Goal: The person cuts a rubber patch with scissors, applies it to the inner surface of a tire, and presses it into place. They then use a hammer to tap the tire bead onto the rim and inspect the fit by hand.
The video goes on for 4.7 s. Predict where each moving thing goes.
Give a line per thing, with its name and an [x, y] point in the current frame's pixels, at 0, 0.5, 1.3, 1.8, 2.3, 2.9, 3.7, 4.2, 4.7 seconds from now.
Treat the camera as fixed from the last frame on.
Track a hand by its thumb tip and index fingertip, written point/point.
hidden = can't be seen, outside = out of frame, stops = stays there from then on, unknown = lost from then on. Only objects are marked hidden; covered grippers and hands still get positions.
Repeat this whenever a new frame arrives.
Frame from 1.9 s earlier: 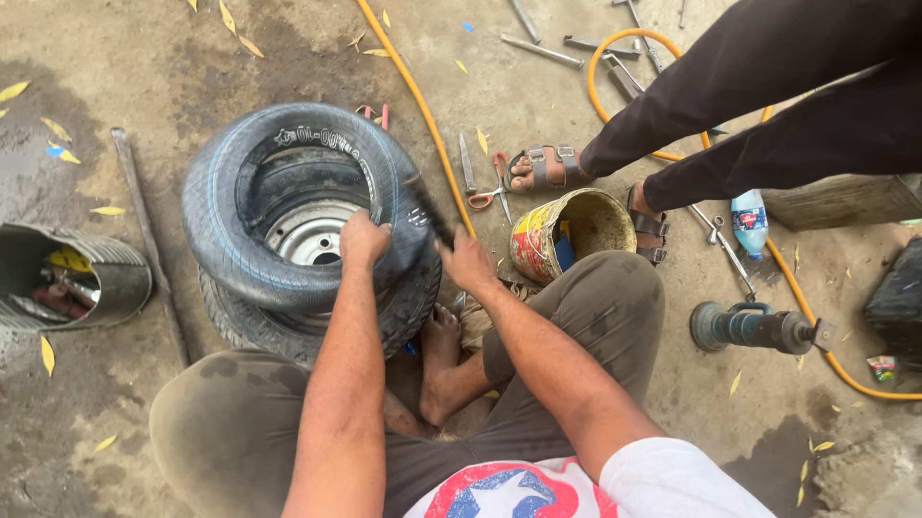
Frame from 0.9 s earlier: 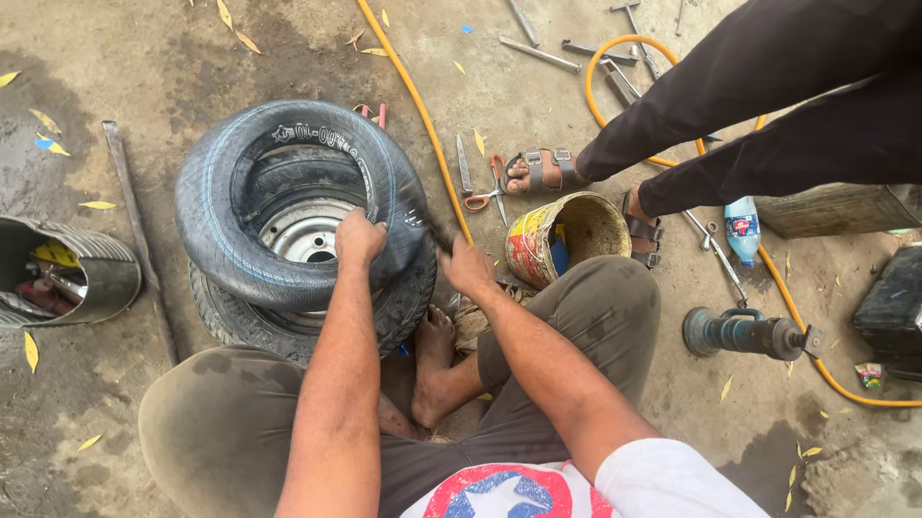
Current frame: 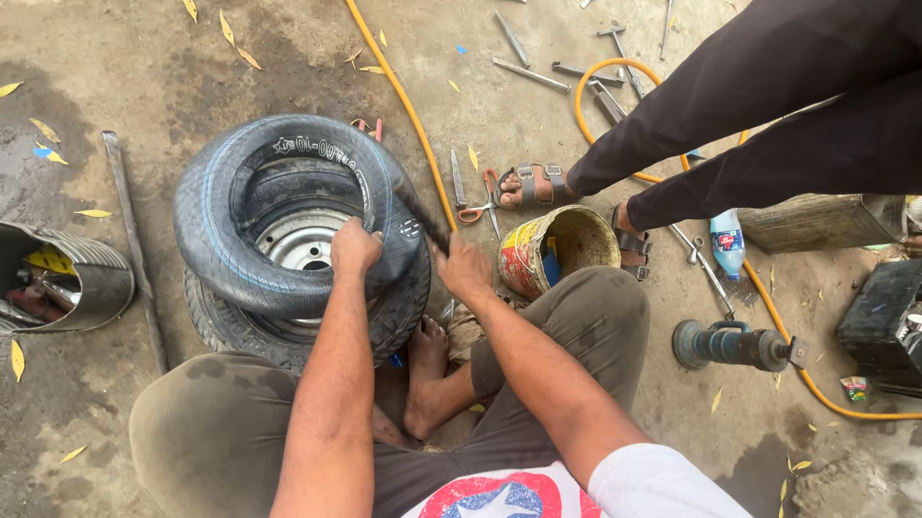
black rubber inner tube: [297, 214] [297, 216] [298, 214] [313, 209] [383, 189] [384, 185] [524, 183] [533, 224] [533, 224]
left hand: [383, 229]/[363, 223] [384, 228]/[362, 218] [393, 237]/[364, 228] [385, 230]/[374, 225] [454, 204]/[434, 210] [438, 184]/[443, 182] [405, 167]/[407, 167] [52, 153]/[52, 154] unknown
right hand: [436, 257]/[451, 252] [432, 247]/[448, 240] [615, 219]/[621, 209] [620, 232]/[626, 230] [469, 183]/[475, 178] [482, 183]/[474, 178] [631, 161]/[624, 166] [642, 232]/[657, 236] [295, 358]/[315, 324]

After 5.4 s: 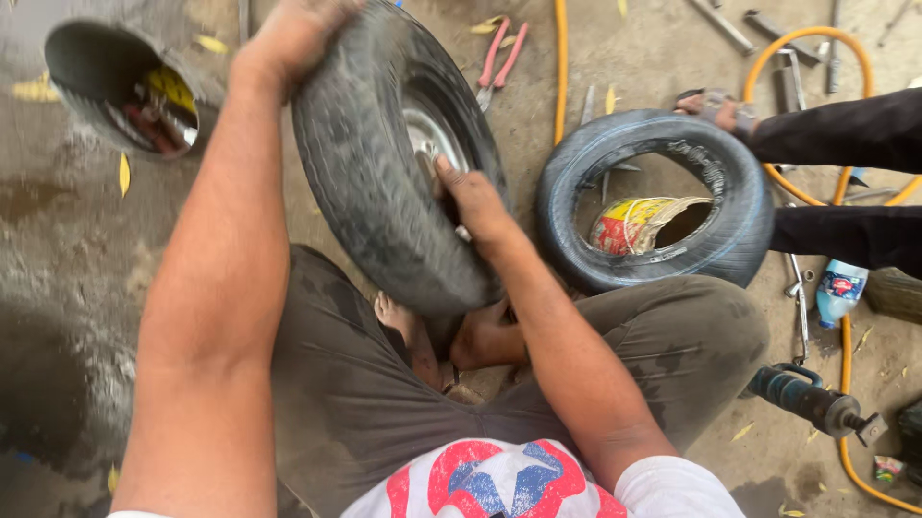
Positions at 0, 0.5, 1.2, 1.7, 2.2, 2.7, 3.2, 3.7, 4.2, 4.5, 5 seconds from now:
small tire on steel rim: [401, 155] [451, 219] [487, 203] [476, 201] [493, 208] [502, 217] [456, 151] [454, 131] [453, 132] [445, 130] [443, 132]
left hand: [363, 11]/[346, 21] [506, 147]/[461, 105] [548, 154]/[496, 126] [540, 162]/[504, 130] [567, 163]/[524, 106] [565, 212]/[528, 92] [474, 103]/[415, 18] [463, 65]/outside [479, 66]/outside [466, 64]/outside [465, 59]/outside
right hand: [447, 151]/[436, 196] [578, 130]/[511, 94] [592, 167]/[512, 133] [602, 168]/[515, 129] [625, 173]/[546, 124] [606, 185]/[521, 142] [366, 187]/[351, 160] [395, 134]/[366, 102] [400, 133]/[370, 98] [496, 76]/[429, 42] [473, 79]/[403, 51]

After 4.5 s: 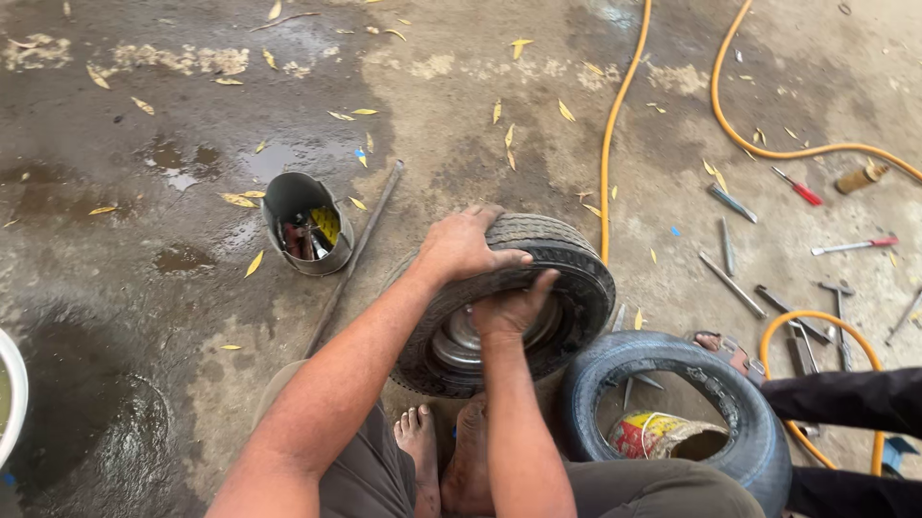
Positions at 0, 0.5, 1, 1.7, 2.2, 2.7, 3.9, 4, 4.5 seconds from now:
right hand: [546, 279]/[503, 246] [529, 276]/[484, 246] [529, 284]/[489, 248] [406, 326]/[420, 286] [413, 323]/[435, 285] [417, 327]/[425, 287] [426, 318]/[425, 287] [469, 288]/[453, 267] [514, 286]/[481, 261]

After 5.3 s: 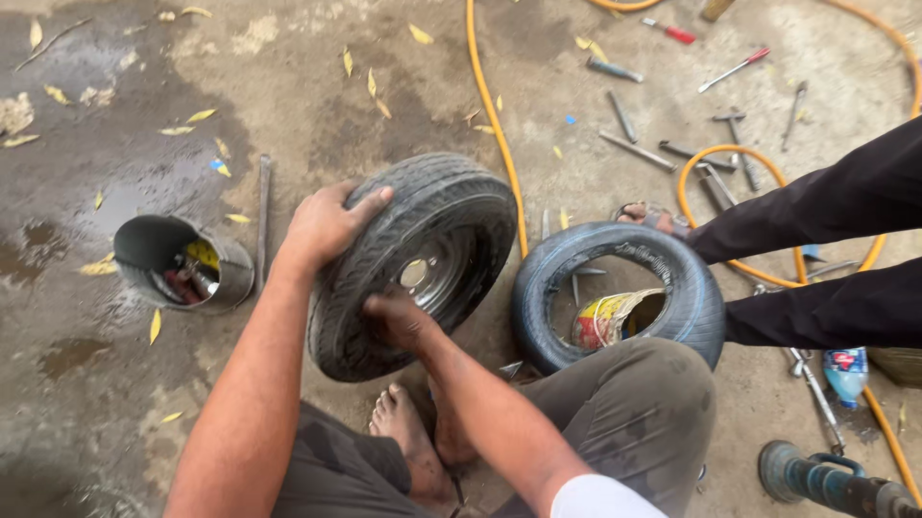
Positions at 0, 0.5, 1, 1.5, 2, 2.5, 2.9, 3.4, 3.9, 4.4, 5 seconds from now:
left hand: [387, 199]/[363, 195] [368, 193]/[346, 193] [382, 194]/[356, 188] [380, 194]/[356, 189] [378, 195]/[352, 185] [376, 197]/[351, 189] [401, 209]/[371, 188] [383, 186]/[359, 180] [367, 190]/[343, 189] [382, 192]/[355, 195] [382, 195]/[356, 191]
right hand: [374, 303]/[351, 276] [358, 293]/[340, 263] [346, 314]/[342, 273] [339, 332]/[335, 279] [341, 328]/[340, 280] [350, 316]/[339, 278] [342, 339]/[345, 286] [359, 320]/[354, 296] [361, 289]/[349, 258] [360, 301]/[340, 274] [337, 350]/[328, 307]

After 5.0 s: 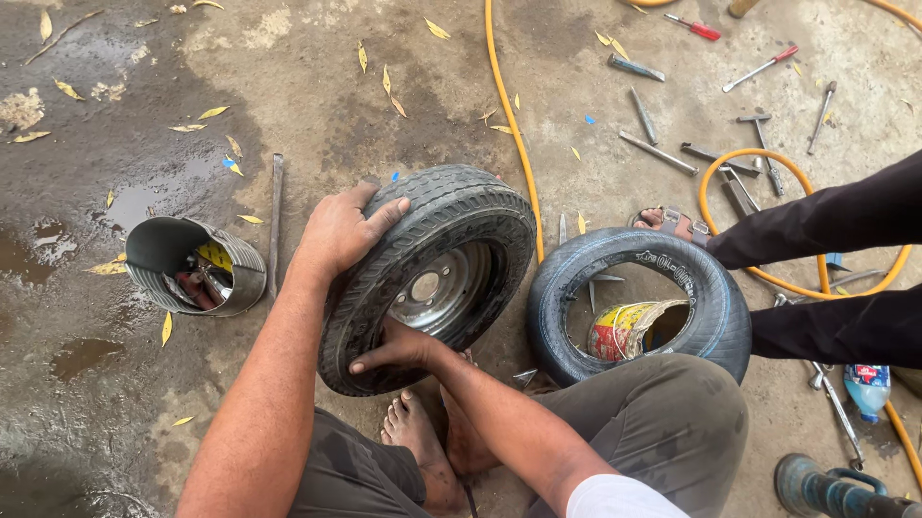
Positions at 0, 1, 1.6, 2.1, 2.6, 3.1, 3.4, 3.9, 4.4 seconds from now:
left hand: [406, 206]/[376, 200] [426, 222]/[401, 201] [420, 213]/[403, 183] [425, 214]/[406, 185] [422, 213]/[402, 183] [436, 232]/[416, 206] [406, 215]/[396, 210] [396, 210]/[374, 206] [397, 211]/[376, 204]
right hand: [355, 363]/[345, 316] [358, 380]/[354, 316] [362, 354]/[353, 325] [384, 310]/[364, 277] [395, 301]/[376, 271] [371, 370]/[365, 318] [456, 272]/[413, 247] [411, 275]/[380, 254] [391, 300]/[362, 274]

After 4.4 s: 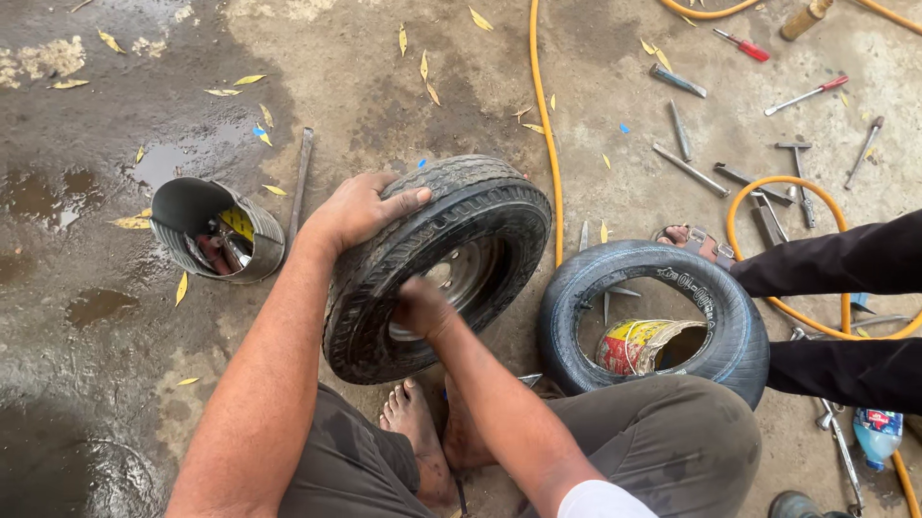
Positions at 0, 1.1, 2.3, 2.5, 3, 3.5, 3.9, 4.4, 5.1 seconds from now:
small tire on steel rim: [436, 269] [438, 273] [439, 273] [441, 273] [442, 273] [441, 273] [438, 273] [436, 274] [460, 293]
left hand: [427, 198]/[404, 189] [425, 199]/[403, 191] [435, 198]/[411, 189] [435, 200]/[409, 190] [434, 201]/[408, 186] [435, 202]/[413, 188] [425, 201]/[405, 192] [427, 200]/[403, 192] [465, 244]/[464, 206]
right hand: [408, 287]/[381, 258] [442, 256]/[395, 232] [380, 321]/[376, 271] [404, 298]/[382, 259] [380, 320]/[370, 274] [400, 305]/[369, 270] [372, 321]/[367, 270] [367, 326]/[373, 271] [420, 341]/[400, 292]

